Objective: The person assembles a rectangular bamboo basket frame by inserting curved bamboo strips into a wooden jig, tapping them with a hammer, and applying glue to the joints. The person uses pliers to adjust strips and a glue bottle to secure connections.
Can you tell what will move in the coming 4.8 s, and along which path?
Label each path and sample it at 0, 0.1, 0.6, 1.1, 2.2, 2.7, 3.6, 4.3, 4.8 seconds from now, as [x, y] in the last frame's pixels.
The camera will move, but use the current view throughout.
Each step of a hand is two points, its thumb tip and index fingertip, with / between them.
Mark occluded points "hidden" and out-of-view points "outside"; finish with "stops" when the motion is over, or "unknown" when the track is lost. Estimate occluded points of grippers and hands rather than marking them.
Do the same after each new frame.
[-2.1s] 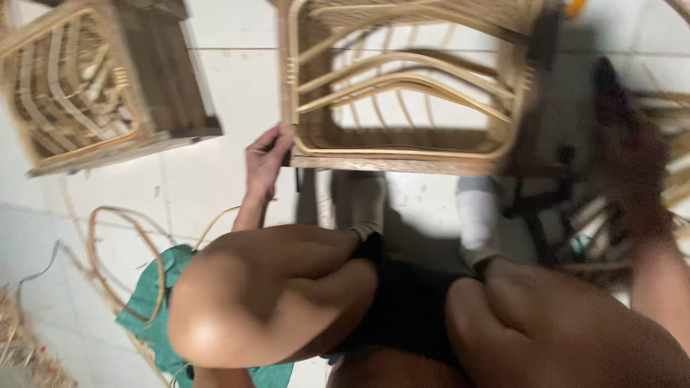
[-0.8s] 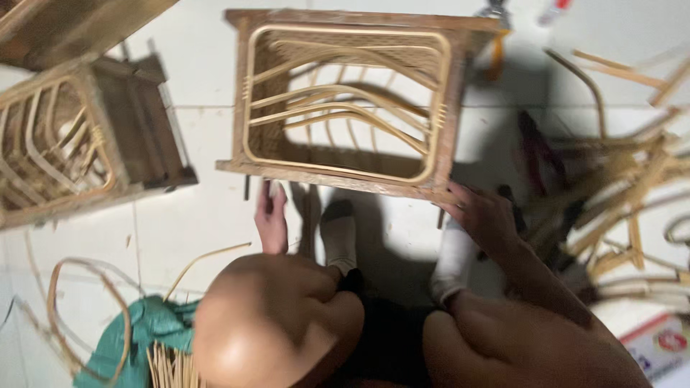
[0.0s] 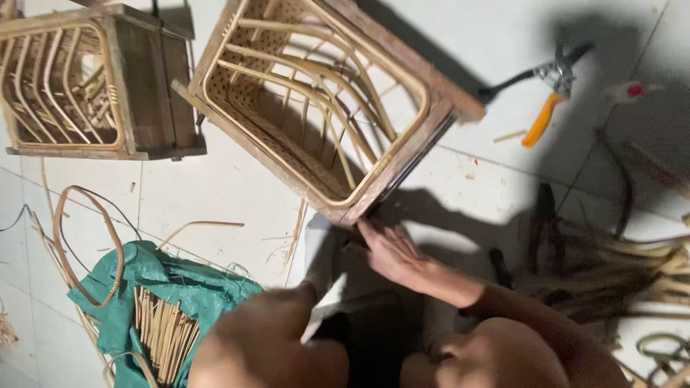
wooden jig with bamboo basket: [321, 99] [321, 96] [373, 49] [380, 18] [370, 41] [371, 36] [353, 52] [353, 52] [340, 21]
hammer with dark handle: [500, 269] [500, 269] [500, 269] [620, 182] [470, 123] [371, 132] [269, 91] [455, 93] [389, 107]
left hand: [304, 305]/[299, 291] [309, 299]/[304, 287] [325, 194]/[306, 176] [389, 134]/[387, 101] [328, 134]/[304, 113] [322, 133]/[308, 114] [328, 212]/[329, 211] [255, 267]/[252, 263] [310, 97]/[278, 100]
right hand: [374, 250]/[365, 215] [366, 232]/[364, 204] [509, 74]/[521, 58] [558, 176]/[567, 159] [494, 143]/[488, 127] [403, 138]/[400, 125] [328, 98]/[313, 89] [479, 97]/[468, 72] [453, 91]/[442, 72]

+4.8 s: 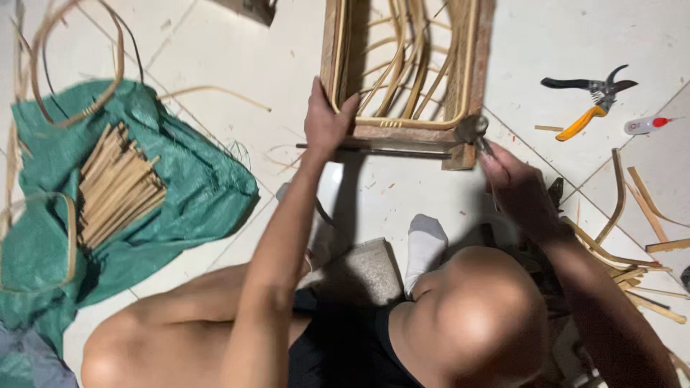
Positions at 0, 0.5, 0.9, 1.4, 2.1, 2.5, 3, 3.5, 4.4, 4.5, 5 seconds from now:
wooden jig with bamboo basket: [405, 59] [413, 45] [405, 52] [405, 60] [404, 65] [407, 69] [403, 71] [402, 99] [451, 83] [457, 81] [461, 84]
hammer with dark handle: [482, 145] [318, 42] [510, 150] [448, 0] outside outside [440, 26] [528, 213] [527, 230] stops
curved bamboo strip: [621, 194] [621, 194] [621, 194] [621, 194] [621, 194] [621, 194] [621, 194] [621, 194] [621, 194] [621, 194] [675, 164]
left hand: [348, 100]/[315, 85] [335, 101]/[317, 95] [344, 122]/[328, 115] [337, 98]/[318, 40] [335, 100]/[315, 41] [339, 84]/[307, 43] [351, 78]/[318, 63] [408, 199]/[397, 164] [413, 200]/[405, 166] [413, 198]/[404, 166] [421, 195]/[412, 166]
right hand: [484, 161]/[480, 144] [332, 51]/[326, 45] [496, 164]/[494, 164] [470, 29]/[459, 11] outside outside [451, 64]/[447, 43] [516, 224]/[531, 217] [609, 251]/[612, 246] [610, 246]/[610, 242] [631, 175]/[648, 166]

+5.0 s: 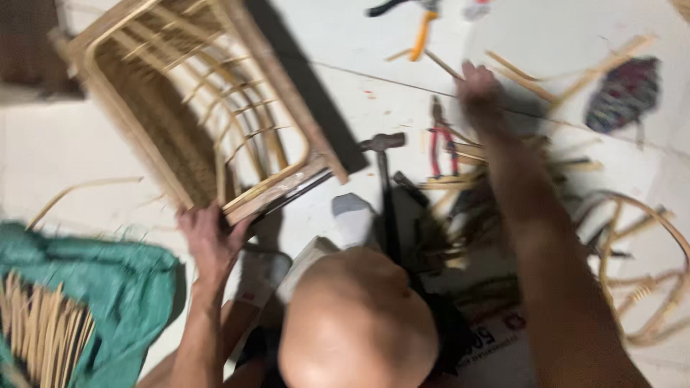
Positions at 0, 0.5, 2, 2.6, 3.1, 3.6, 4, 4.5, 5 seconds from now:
wooden jig with bamboo basket: [205, 108] [201, 133] [137, 152] [181, 138] [169, 137] [188, 122] [202, 125] [168, 152] [195, 143]
curved bamboo strip: [451, 70] [213, 81] [210, 153] [241, 137] [240, 136] [248, 116] [225, 76] [240, 137] [240, 137]
left hand: [249, 221]/[219, 202] [248, 240]/[213, 218] [202, 201]/[160, 182] [281, 195]/[262, 176] [254, 171]/[247, 153] [197, 63]/[211, 25] [225, 64]/[195, 19] [175, 142]/[144, 118] [238, 231]/[204, 220]
right hand: [459, 80]/[467, 64] [293, 73]/[284, 44] [250, 57]/[249, 25] [241, 56]/[237, 30] [231, 58]/[227, 38] [227, 67]/[226, 55] [238, 74]/[248, 63] [477, 218]/[487, 212] [467, 187]/[474, 182]

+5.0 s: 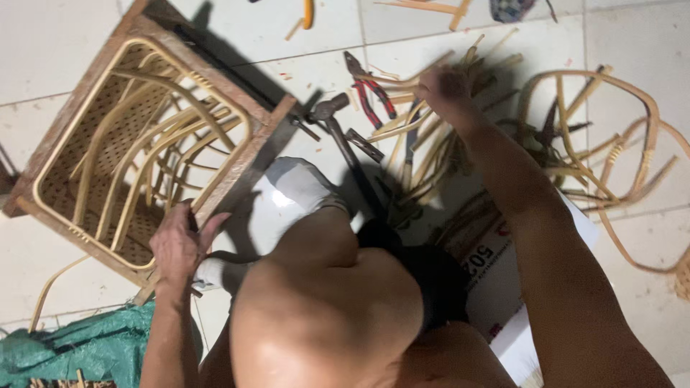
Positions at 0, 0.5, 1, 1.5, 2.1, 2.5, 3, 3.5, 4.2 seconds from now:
wooden jig with bamboo basket: [146, 153] [135, 184] [140, 171] [145, 185] [162, 176] [173, 174] [175, 170] [154, 164] [179, 166]
curved bamboo strip: [460, 13] [460, 13] [460, 13] outside [438, 39] [359, 76] [194, 154] [201, 155] [175, 134]
left hand: [227, 218]/[192, 222] [228, 224]/[192, 232] [237, 219]/[203, 226] [241, 226]/[210, 235] [245, 216]/[217, 210] [249, 212]/[228, 203] [252, 213]/[232, 209] [125, 133]/[105, 113] [132, 136]/[102, 109]
right hand: [418, 87]/[422, 80] [427, 32]/[430, 45] [380, 28]/[387, 4] [381, 28]/[381, 15] [422, 35]/[426, 33] [295, 23]/[302, 33] [108, 98]/[136, 112] [136, 117]/[131, 108] [154, 141]/[145, 125]

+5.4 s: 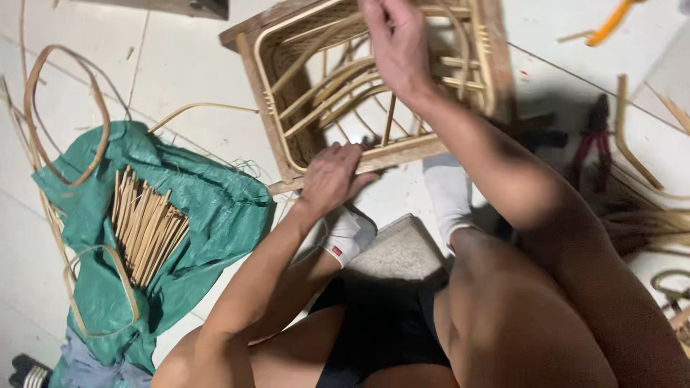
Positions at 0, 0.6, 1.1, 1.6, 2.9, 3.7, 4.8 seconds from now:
wooden jig with bamboo basket: [372, 75] [362, 87] [360, 94] [342, 89] [362, 72] [346, 92] [350, 66]
hammer with dark handle: [544, 140] [544, 140] [544, 140] [544, 140] outside outside [219, 108]
curved bamboo strip: [390, 113] [387, 114] [384, 114] [381, 68] stops
left hand: [376, 177]/[356, 158] [328, 67]/[329, 49] [318, 42]/[341, 7] [331, 21]/[295, 0] [348, 12]/[313, 3] [332, 27]/[296, 16] [297, 173]/[247, 144]
right hand: outside [357, 32]/[354, 13] [351, 40]/[352, 21] [553, 134]/[559, 122] [370, 3]/outside outside [238, 111]/[221, 94]

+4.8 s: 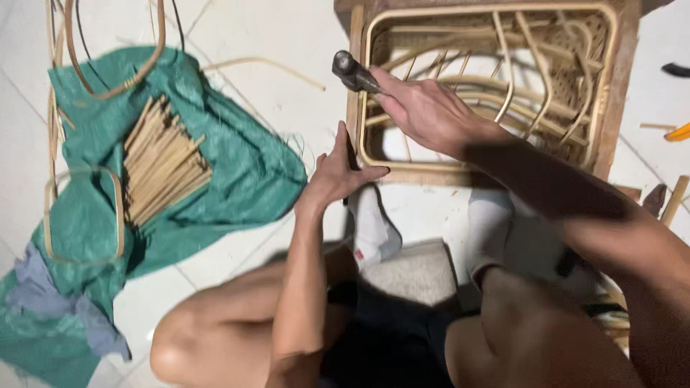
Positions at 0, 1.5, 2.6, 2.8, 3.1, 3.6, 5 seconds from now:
wooden jig with bamboo basket: [487, 92] [495, 117] [500, 103] [509, 102] [507, 127] [488, 117] [486, 117]
hammer with dark handle: [367, 81] [566, 269] [560, 288] [560, 288] [560, 288] hidden hidden
curved bamboo strip: outside outside outside outside outside [493, 159] [476, 139]
left hand: [384, 168]/[337, 118] [433, 207]/[425, 179] [446, 199]/[420, 180] [456, 205]/[428, 188] [446, 218]/[440, 181] [439, 211]/[426, 182] [420, 44]/[467, 23]
right hand: [385, 93]/[372, 68] [556, 295]/[573, 270] [629, 286]/[634, 284] [622, 279]/[632, 280] outside [542, 46]/[519, 62] [467, 60]/[468, 34]

